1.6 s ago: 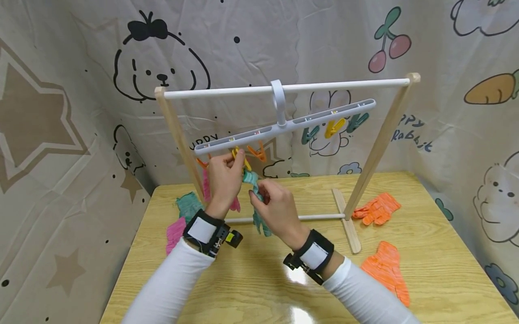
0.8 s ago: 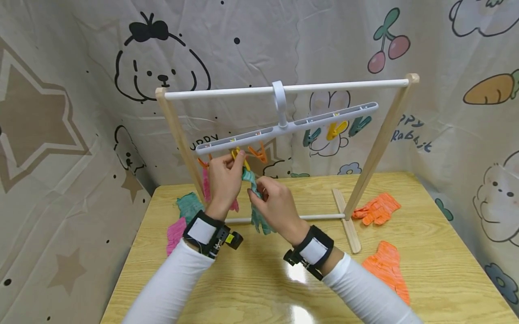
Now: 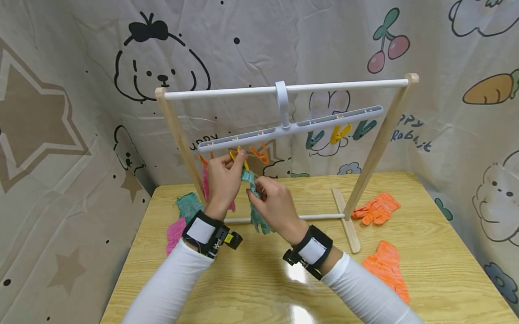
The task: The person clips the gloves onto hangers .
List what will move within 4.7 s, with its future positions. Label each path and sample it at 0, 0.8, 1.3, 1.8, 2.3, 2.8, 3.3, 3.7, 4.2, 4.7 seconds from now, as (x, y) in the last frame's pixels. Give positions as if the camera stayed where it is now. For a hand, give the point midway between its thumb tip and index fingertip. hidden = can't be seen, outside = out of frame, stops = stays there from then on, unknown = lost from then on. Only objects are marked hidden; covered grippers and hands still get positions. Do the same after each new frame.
teal green glove: (255, 202) (254, 201) (253, 200) (253, 199) (254, 196) (256, 194) (258, 192) (258, 193) (255, 187) (256, 188)
left hand: (241, 156) (240, 156) (241, 158) (241, 158) (242, 160) (241, 163) (245, 169) (251, 178) (255, 188) (256, 189)
right hand: (246, 190) (246, 192) (247, 193) (247, 194) (248, 194) (250, 195) (251, 195) (253, 198) (254, 200) (257, 204)

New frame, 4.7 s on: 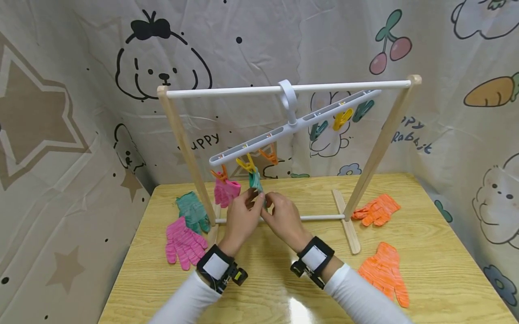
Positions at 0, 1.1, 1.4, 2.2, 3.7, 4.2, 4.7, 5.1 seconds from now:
teal green glove: (257, 188) (257, 194) (257, 196) (253, 201) stops
left hand: (257, 189) (259, 202) (259, 206) (257, 223) (246, 245) (237, 246) (230, 246) (222, 248)
right hand: (257, 204) (258, 212) (259, 215) (266, 226) (269, 251) (264, 253) (259, 254) (254, 258)

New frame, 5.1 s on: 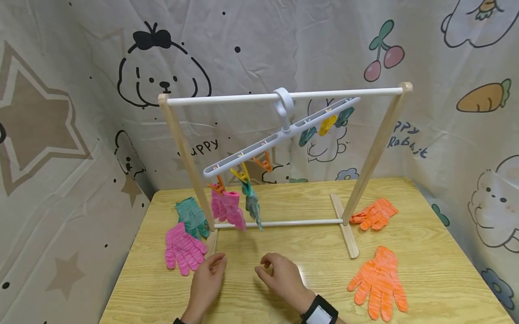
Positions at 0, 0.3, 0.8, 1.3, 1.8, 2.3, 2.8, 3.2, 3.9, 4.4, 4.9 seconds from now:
pink glove: (183, 248) (183, 248) (183, 248) (183, 248) (184, 246) (184, 246) (184, 251) (186, 259) (186, 266) (187, 271) (186, 272)
left hand: (221, 252) (218, 251) (210, 251) (192, 247) (185, 242) (183, 246) (179, 250) (182, 257) (181, 264) stops
right hand: (253, 262) (250, 265) (246, 268) (243, 268) (241, 271) stops

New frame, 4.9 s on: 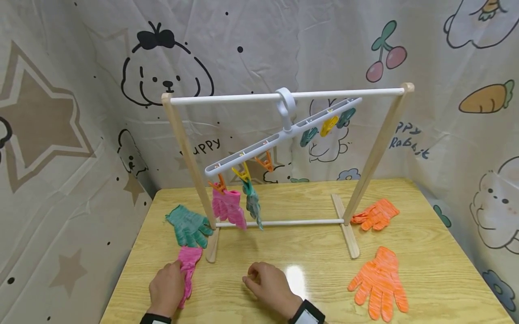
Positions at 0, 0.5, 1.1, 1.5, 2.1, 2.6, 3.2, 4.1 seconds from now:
pink glove: (187, 270) (185, 269) (188, 267) (194, 263) (202, 260) (209, 257) (221, 251) (255, 240)
left hand: (180, 265) (177, 265) (181, 259) (190, 256) (197, 258) (203, 255) (216, 250) (249, 240)
right hand: (241, 274) (243, 271) (244, 267) (246, 263) (250, 259) (257, 250) (263, 243) (278, 237)

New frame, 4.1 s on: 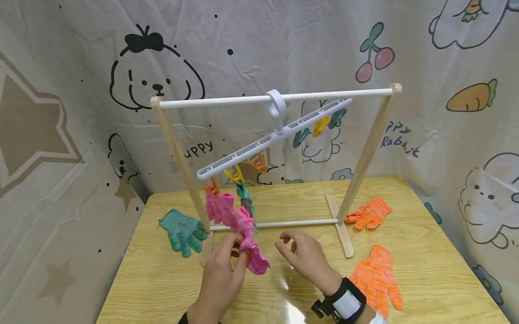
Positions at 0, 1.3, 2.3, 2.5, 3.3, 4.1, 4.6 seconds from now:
pink glove: (249, 242) (275, 224) (274, 208) (272, 207) (271, 205) (267, 200) (266, 198)
left hand: (243, 243) (268, 222) (266, 205) (266, 204) (263, 201) (259, 198) (258, 197)
right hand: (272, 239) (288, 221) (274, 185) (264, 173) (250, 167) stops

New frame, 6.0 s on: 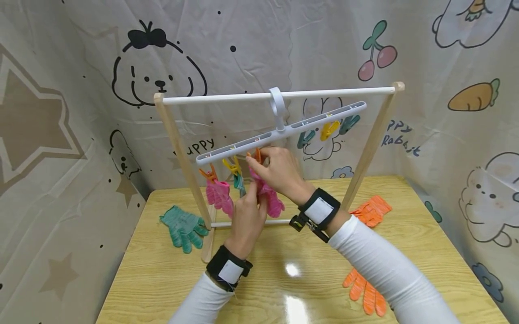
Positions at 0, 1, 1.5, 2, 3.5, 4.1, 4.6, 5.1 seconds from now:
left hand: (259, 189) (258, 193) (257, 198) (256, 206) (249, 224) (246, 233) (245, 240) (247, 248)
right hand: (248, 162) (249, 167) (253, 178) (257, 188) (265, 215) (266, 229) (266, 241) (270, 250)

